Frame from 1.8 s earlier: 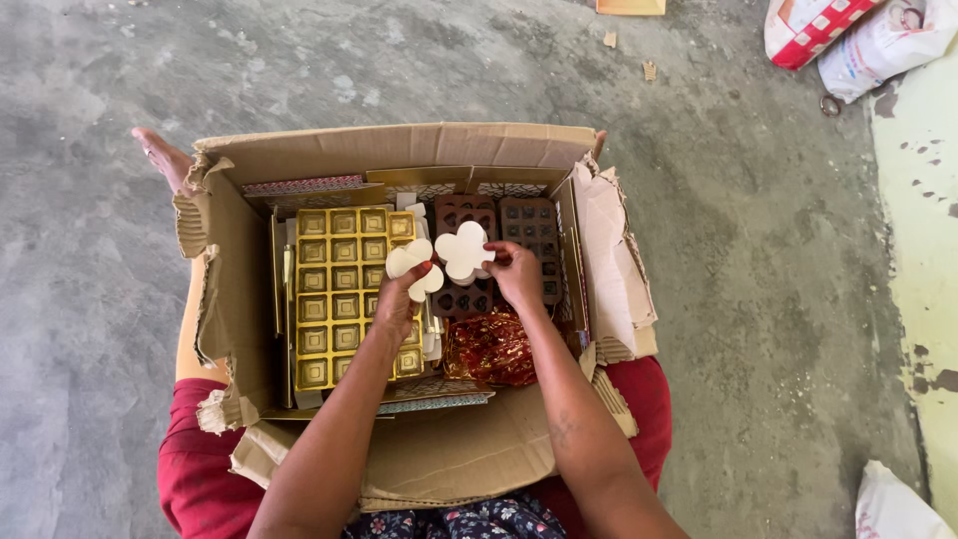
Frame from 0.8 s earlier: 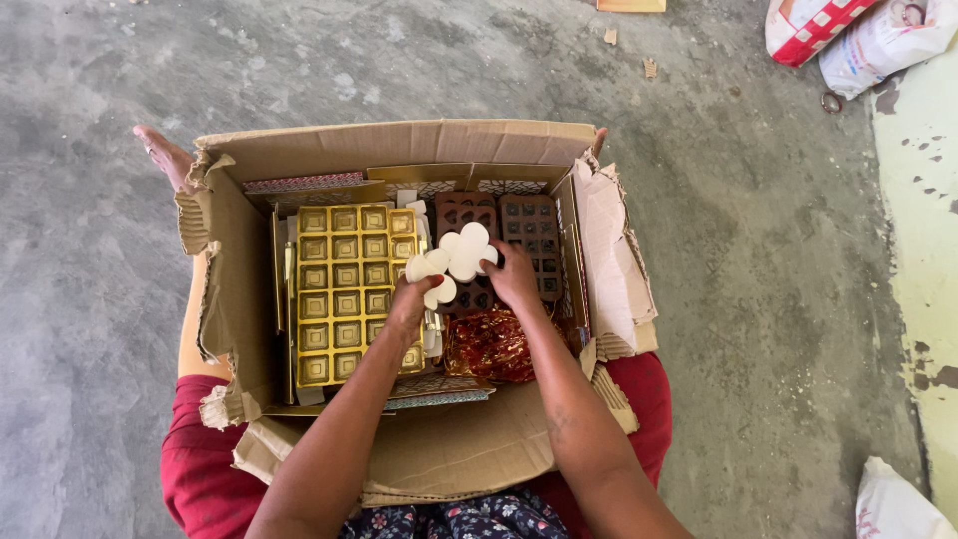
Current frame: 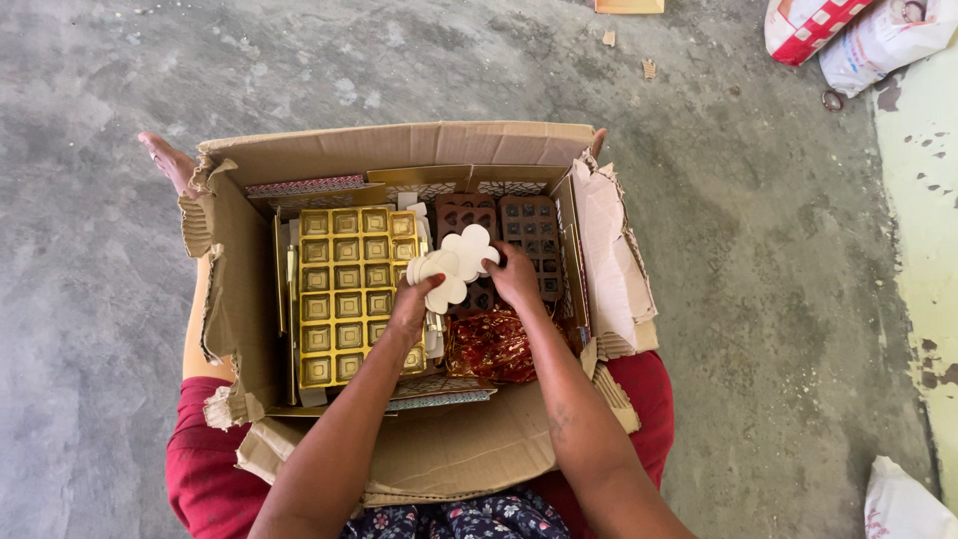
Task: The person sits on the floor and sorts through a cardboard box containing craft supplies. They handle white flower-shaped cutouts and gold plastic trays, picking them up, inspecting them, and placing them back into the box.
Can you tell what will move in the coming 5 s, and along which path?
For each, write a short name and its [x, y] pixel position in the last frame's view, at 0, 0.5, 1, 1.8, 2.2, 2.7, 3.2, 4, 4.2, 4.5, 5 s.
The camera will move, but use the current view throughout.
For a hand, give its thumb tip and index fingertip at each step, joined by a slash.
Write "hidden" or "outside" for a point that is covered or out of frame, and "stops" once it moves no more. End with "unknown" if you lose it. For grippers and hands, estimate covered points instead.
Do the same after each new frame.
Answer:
small bunch of white flower cutouts: [437, 280] [414, 269] [404, 266] [409, 269] [411, 269] [416, 268] [429, 272] [405, 264] stops
left hand: [444, 276]/[432, 264] [420, 264]/[433, 258] [402, 259]/[412, 250] [410, 263]/[419, 252] [411, 262]/[420, 251] [413, 264]/[422, 258] [426, 266]/[422, 261] [412, 261]/[409, 247] [415, 262]/[414, 250] [417, 264]/[409, 252] [421, 266]/[420, 252]
right hand: [483, 262]/[495, 245] [460, 271]/[462, 255] [489, 260]/[489, 246] [477, 273]/[482, 254] [477, 272]/[485, 255] [491, 269]/[476, 249] [468, 249]/[468, 242] [511, 237]/[522, 222] [500, 243]/[501, 234] [493, 256]/[498, 244] [486, 268]/[494, 247]

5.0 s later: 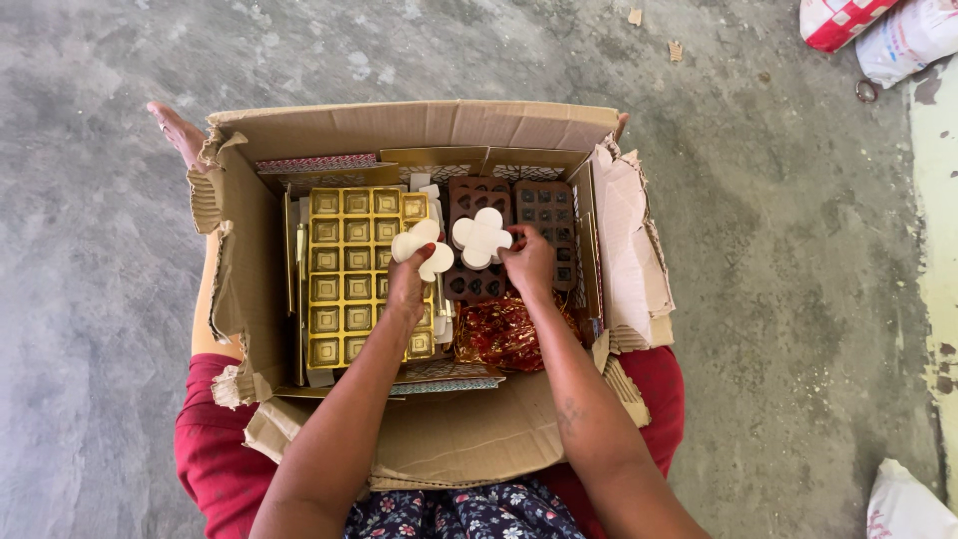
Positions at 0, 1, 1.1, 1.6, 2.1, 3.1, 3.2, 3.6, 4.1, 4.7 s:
small bunch of white flower cutouts: [422, 249] [456, 253] [456, 254] [453, 245] [413, 234] [447, 245] [459, 249] [459, 247] [424, 235] [427, 238]
left hand: [436, 249]/[435, 236] [463, 259]/[453, 247] [462, 259]/[449, 247] [432, 238]/[438, 247] [393, 237]/[405, 235] [433, 239]/[432, 247] [445, 244]/[437, 254] [439, 242]/[435, 250] [408, 236]/[410, 234] [409, 239]/[416, 237]
right hand: [501, 254]/[510, 233] [476, 244]/[484, 246] [477, 243]/[484, 246] [491, 232]/[491, 228] [510, 238]/[514, 226] [497, 232]/[502, 231] [484, 239]/[495, 238] [491, 236]/[492, 240] [515, 231]/[513, 225] [498, 248]/[509, 242]

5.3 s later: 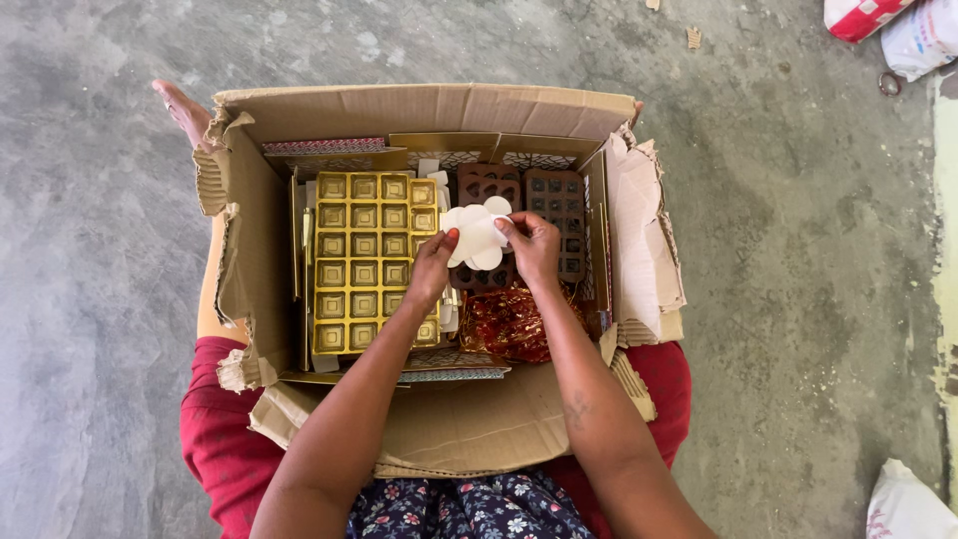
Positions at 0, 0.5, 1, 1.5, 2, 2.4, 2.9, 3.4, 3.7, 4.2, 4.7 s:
small bunch of white flower cutouts: [473, 237] [444, 224] [446, 228] [475, 220] hidden hidden hidden hidden hidden hidden hidden
stack of white flower cutouts: [495, 214] [495, 214] [495, 214] [495, 214] [495, 214] [475, 231] [477, 236] [476, 245] [475, 255] [466, 252] [463, 238]
left hand: [453, 228]/[444, 231] [422, 221]/[418, 226] [428, 225]/[423, 227] [454, 235]/[450, 226] [455, 239]/[463, 236] [470, 258]/[465, 233] [454, 251]/[455, 238] [472, 265]/[457, 248] [469, 268]/[453, 250] [467, 252]/[444, 234] [473, 257]/[443, 217]
right hand: [497, 222]/[501, 222] [517, 225]/[523, 213] [503, 232]/[511, 224] [509, 222]/[509, 216] [527, 219]/[532, 212] [496, 237]/[514, 218] [490, 258]/[518, 220] [486, 268]/[509, 225] [491, 269]/[509, 220] [480, 265]/[479, 229] [485, 236]/[482, 222]

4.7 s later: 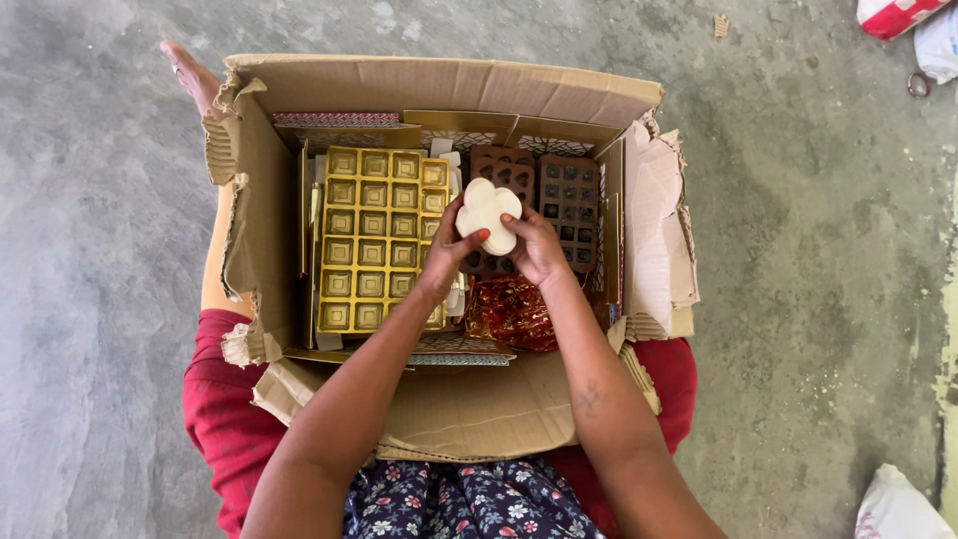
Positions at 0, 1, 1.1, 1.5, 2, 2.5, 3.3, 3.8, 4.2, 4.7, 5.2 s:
stack of white flower cutouts: [488, 217] [475, 227] [473, 229] [477, 236] [479, 244] [505, 222] [526, 240] stops
left hand: [492, 238]/[462, 194] [495, 256]/[459, 180] [491, 248]/[457, 178] [484, 233]/[485, 214] [489, 243]/[491, 233] [483, 213]/[481, 211] [458, 209]/[499, 192] [561, 359]/[543, 274] unknown
right hand: [505, 216]/[501, 202] [490, 234]/[482, 232] [488, 238]/[479, 234] [484, 285]/[486, 193] [475, 292]/[479, 203] [502, 254]/[521, 199] [490, 317]/[484, 251] [542, 340]/[493, 284] outside outside outside

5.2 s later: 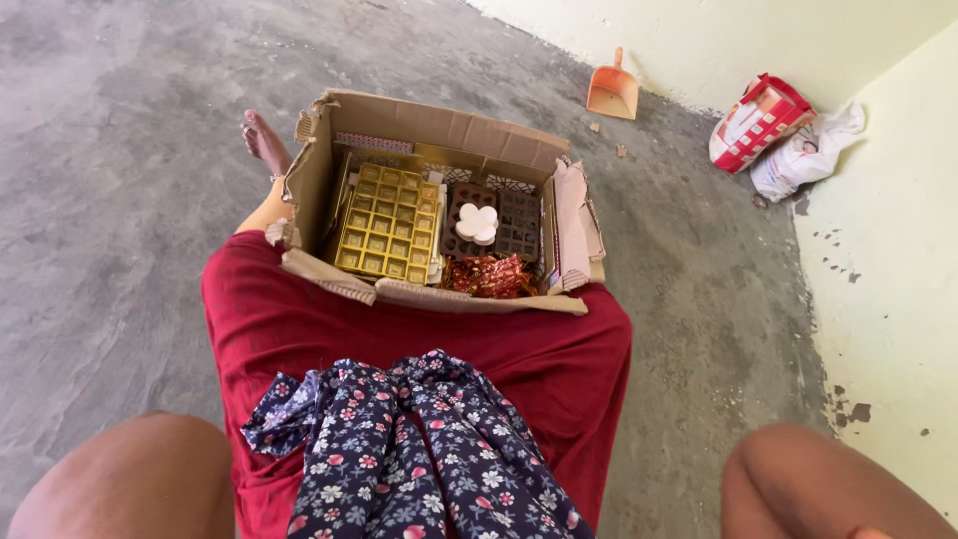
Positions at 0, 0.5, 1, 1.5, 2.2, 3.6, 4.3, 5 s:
large gold plastic tray: [388, 223] [388, 223] [388, 223] [388, 223] [391, 263] [431, 236] [458, 232] [441, 226]
small square gold plastic trays: hidden hidden hidden hidden [406, 232] [415, 173] [505, 189] [524, 192]
left hand: [419, 487]/[451, 422] [353, 184]/[359, 121] [481, 120]/[478, 105] [387, 186]/[383, 176] [376, 233]/[361, 230] [394, 178]/[399, 186] [441, 164]/[450, 170] [436, 161]/[449, 175]
right hand: [774, 486]/[778, 414] [712, 365]/[712, 266] [547, 236]/[535, 193] [484, 242]/[468, 213] [460, 234]/[439, 207] [453, 223]/[464, 210] [536, 176]/[536, 175] [551, 176]/[544, 177]

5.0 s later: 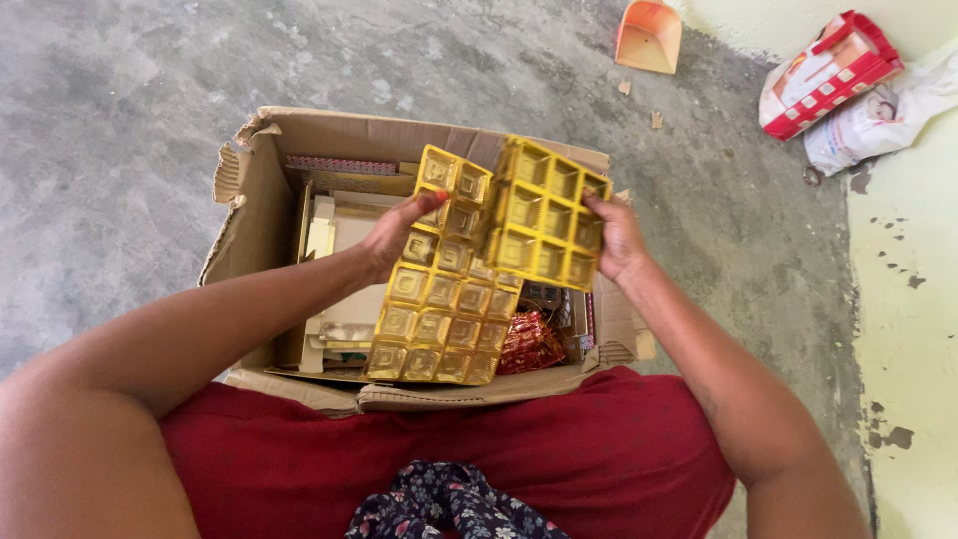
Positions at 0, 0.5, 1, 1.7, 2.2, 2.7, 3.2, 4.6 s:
large gold plastic tray: [446, 274] [394, 231] [462, 168] [477, 157] [453, 150] [455, 136] [467, 146] [445, 205]
small square gold plastic trays: [546, 214] [583, 262] [523, 265] [533, 265] [530, 275] [523, 282] [536, 287] [548, 281]
left hand: [434, 191]/[450, 197] [341, 166]/[349, 164] [399, 159]/[401, 134] [463, 156]/[328, 35] [477, 142]/[321, 46] [470, 137]/[322, 62] [465, 126]/[325, 45] [441, 138]/[426, 122]
right hand: [582, 194]/[572, 194] [613, 213]/[609, 204] [533, 216]/[520, 195] [536, 217]/[521, 184] [525, 238]/[511, 189] [518, 243]/[498, 198] [523, 248]/[499, 208] [535, 245]/[507, 205]

